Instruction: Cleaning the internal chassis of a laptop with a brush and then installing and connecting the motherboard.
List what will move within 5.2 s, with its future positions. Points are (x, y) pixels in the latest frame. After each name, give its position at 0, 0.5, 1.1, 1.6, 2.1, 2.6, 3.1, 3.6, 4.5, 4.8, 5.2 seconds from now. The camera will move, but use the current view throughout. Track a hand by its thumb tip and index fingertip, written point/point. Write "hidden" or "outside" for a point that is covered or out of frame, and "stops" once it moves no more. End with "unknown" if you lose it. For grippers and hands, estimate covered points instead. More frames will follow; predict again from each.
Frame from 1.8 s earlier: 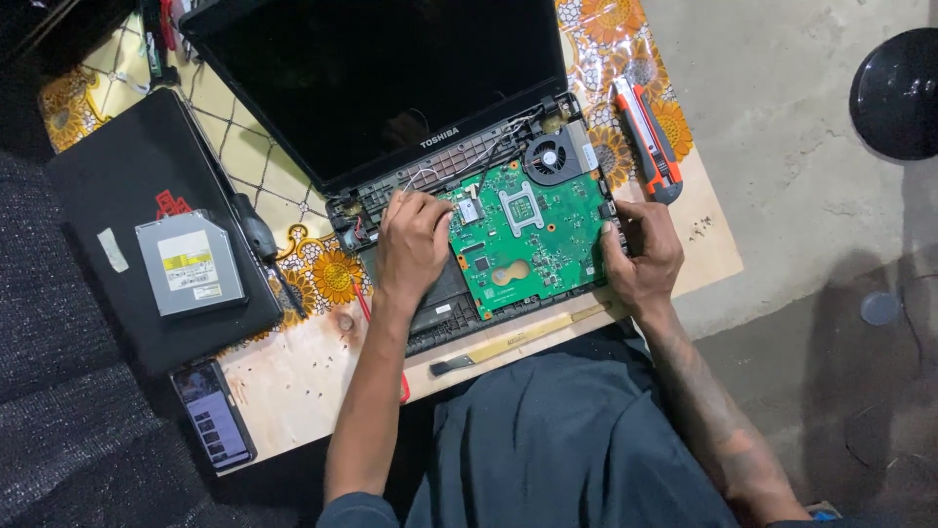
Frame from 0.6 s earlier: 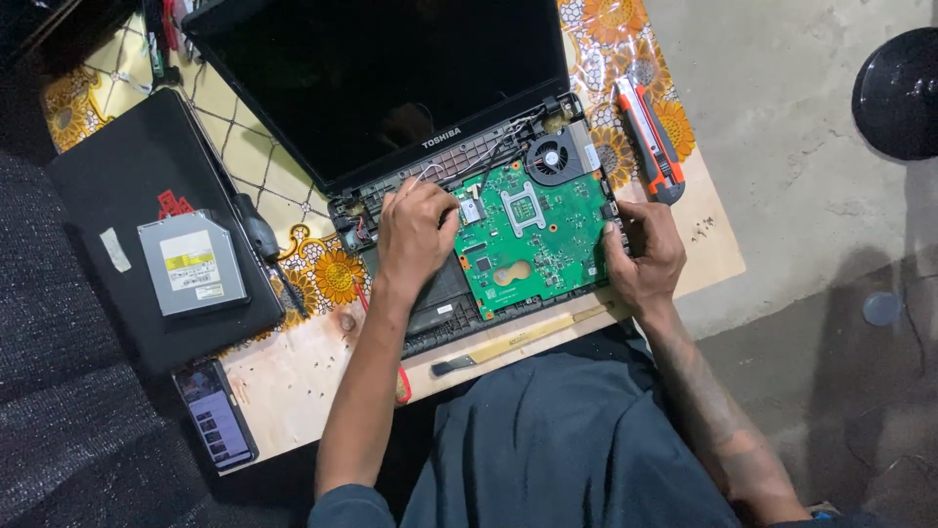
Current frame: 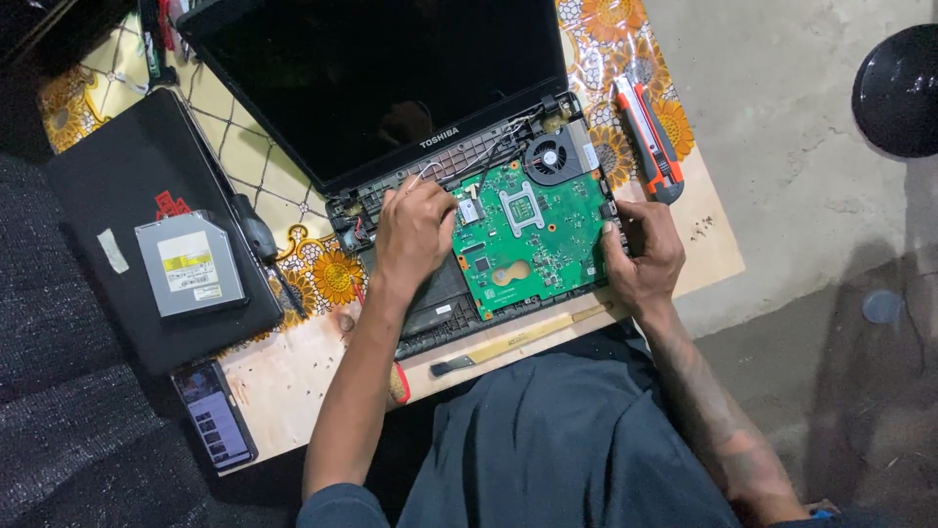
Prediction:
right hand: (610, 222)/(618, 203) (612, 221)/(619, 203) (611, 219)/(618, 201) (611, 220)/(618, 203) (611, 221)/(618, 202) (611, 220)/(618, 201) (611, 224)/(621, 205) (493, 229)/(486, 225) (456, 226)/(457, 223) (454, 230)/(453, 225) (474, 215)/(471, 209)

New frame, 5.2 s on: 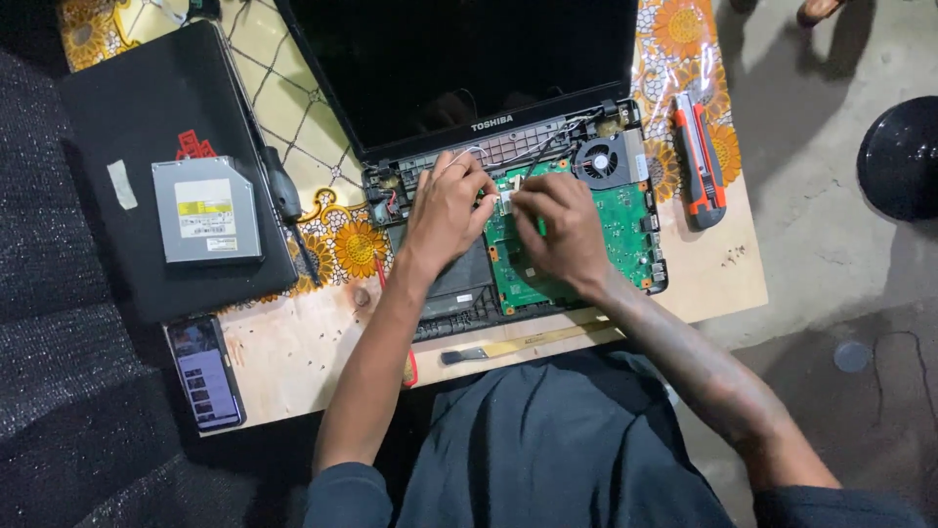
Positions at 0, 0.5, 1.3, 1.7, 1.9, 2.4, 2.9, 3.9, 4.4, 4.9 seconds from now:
thin white antenna wire: (471, 150) (470, 148) (471, 137) (471, 137) (472, 139) (471, 146) (483, 155) (504, 174) stops
left hand: (492, 198)/(488, 200) (490, 198)/(487, 200) (491, 198)/(488, 200) (491, 199)/(488, 199) (492, 199)/(489, 198) (480, 214)/(482, 213) (450, 180)/(450, 163) (488, 225)/(493, 214) (484, 221)/(487, 211) (488, 213)/(491, 208)
right hand: (516, 207)/(514, 200) (509, 187)/(514, 187) (503, 195)/(512, 198) (505, 197)/(512, 200) (504, 195)/(513, 199) (526, 188)/(534, 190) (478, 159)/(468, 143) (512, 212)/(513, 207) stops

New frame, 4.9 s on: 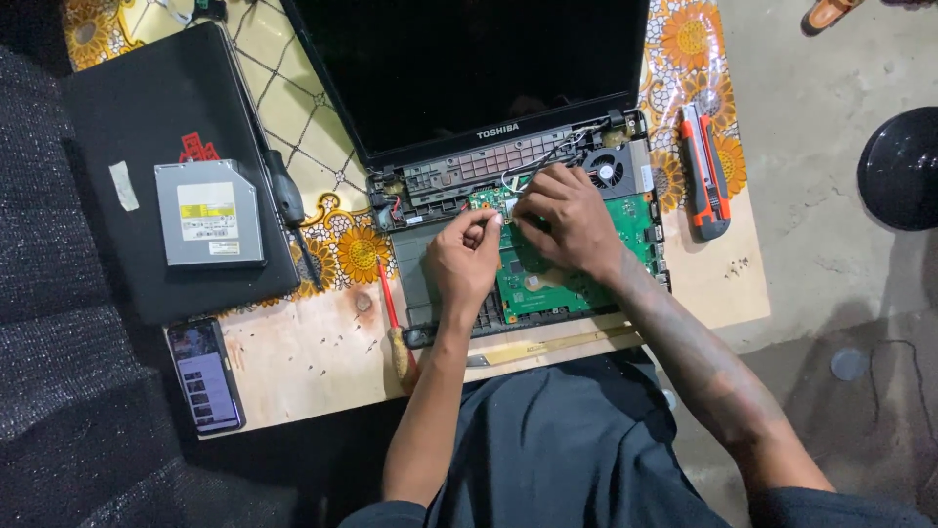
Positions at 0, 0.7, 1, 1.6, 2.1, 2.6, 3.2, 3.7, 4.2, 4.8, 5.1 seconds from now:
left hand: (493, 221)/(496, 216) (492, 223)/(493, 217) (494, 221)/(496, 214) (497, 223)/(498, 217) (484, 228)/(492, 221) (488, 230)/(496, 218) (494, 237)/(503, 223) (506, 234)/(507, 236) (493, 232)/(506, 228) (488, 223)/(495, 211) (493, 210)/(500, 196)
right hand: (516, 218)/(523, 215) (512, 221)/(524, 217) (512, 221)/(523, 218) (518, 220)/(524, 219) (516, 217)/(520, 214) (518, 215)/(520, 212) (517, 218)/(520, 216) (516, 217)/(521, 216) (522, 219)/(521, 218) (517, 207)/(524, 207) (516, 197)/(524, 204)

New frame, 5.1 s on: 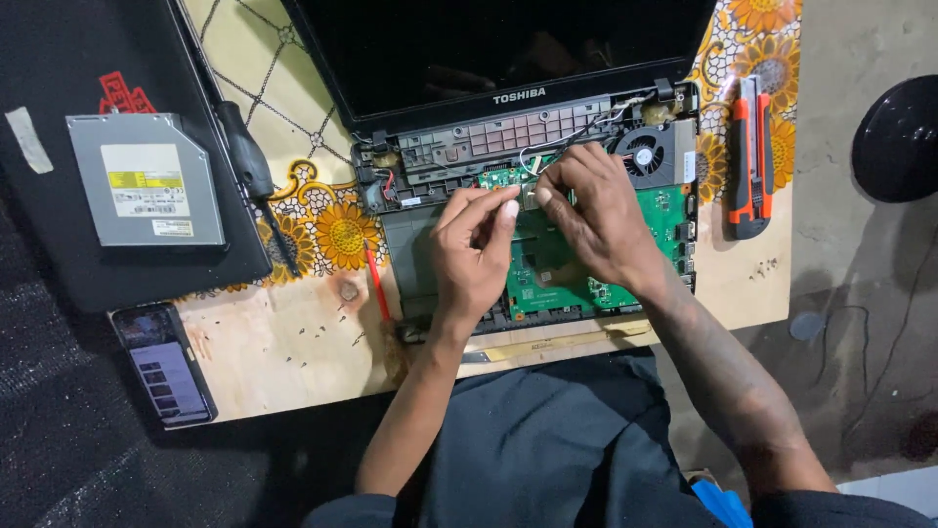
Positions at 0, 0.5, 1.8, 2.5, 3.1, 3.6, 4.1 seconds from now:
left hand: (509, 204)/(518, 188) (518, 195)/(526, 201) (509, 198)/(521, 210) (499, 208)/(504, 214) (505, 209)/(502, 209) (534, 185)/(534, 170) (536, 171)/(533, 171)
right hand: (538, 191)/(545, 198) (533, 199)/(538, 202) (537, 195)/(540, 195) (533, 203)/(545, 199) (538, 205)/(541, 199) (545, 171)/(544, 189) (545, 164)/(544, 188)

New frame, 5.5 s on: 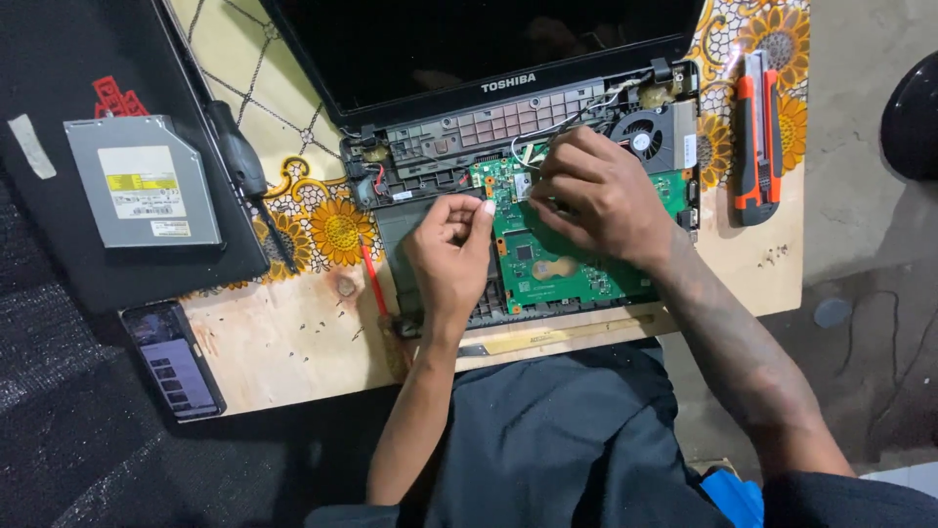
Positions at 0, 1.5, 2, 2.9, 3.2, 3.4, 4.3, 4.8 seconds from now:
thin white antenna wire: (517, 151) (516, 155) (515, 156) (533, 179) (534, 181) (532, 185) (539, 189) (545, 186)
black display cable with connector: (529, 151) (529, 151) (529, 151) (533, 155) (539, 159) (542, 152) (623, 172) (604, 209)
left hand: (486, 208)/(484, 209) (507, 197)/(494, 198) (507, 195)/(496, 201) (510, 199)/(493, 204) (515, 206)/(496, 210) stops
right hand: (531, 201)/(542, 197) (523, 207)/(540, 201) (521, 208)/(542, 203) (568, 156)/(561, 156) (555, 148)/(550, 155) (558, 140)/(562, 146) (648, 171)/(636, 186) (621, 201)/(615, 211)

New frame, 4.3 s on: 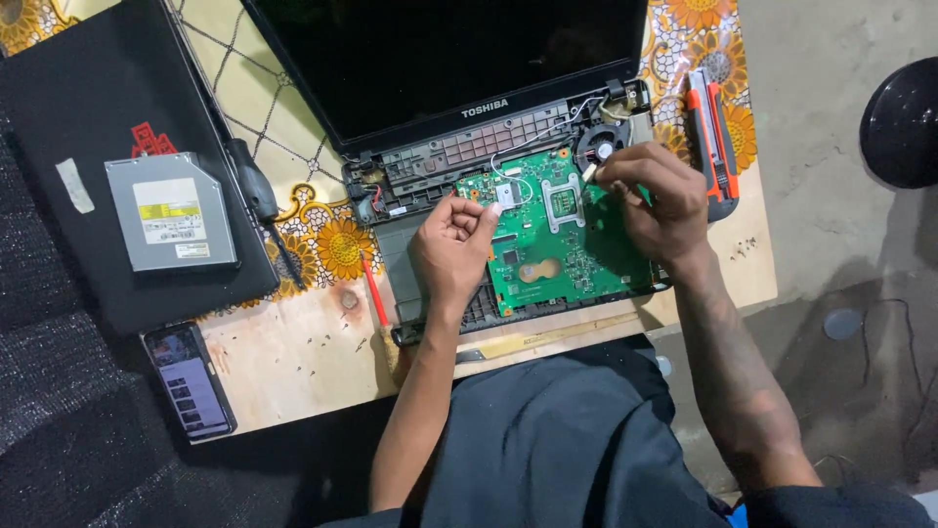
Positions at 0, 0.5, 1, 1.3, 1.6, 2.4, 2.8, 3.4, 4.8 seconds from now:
black display cable with connector: (589, 172) (577, 207) (556, 188) (527, 170) (509, 156) (498, 162) (496, 166) (490, 169) (514, 170)
left hand: (495, 211)/(484, 217) (495, 210)/(484, 216) (489, 206)/(482, 206) (513, 174)/(512, 159) (507, 155)/(510, 140) (482, 166)/(496, 157) (489, 176)/(498, 176) (482, 183)/(489, 184) (503, 185)/(504, 173)
right hand: (608, 166)/(599, 180) (589, 196)/(584, 204) (576, 172)/(558, 183) (548, 157)/(526, 172) (537, 145)/(529, 135) (523, 163)/(514, 164) (512, 163)/(507, 167) (509, 165)/(506, 173) (529, 173)/(524, 163)

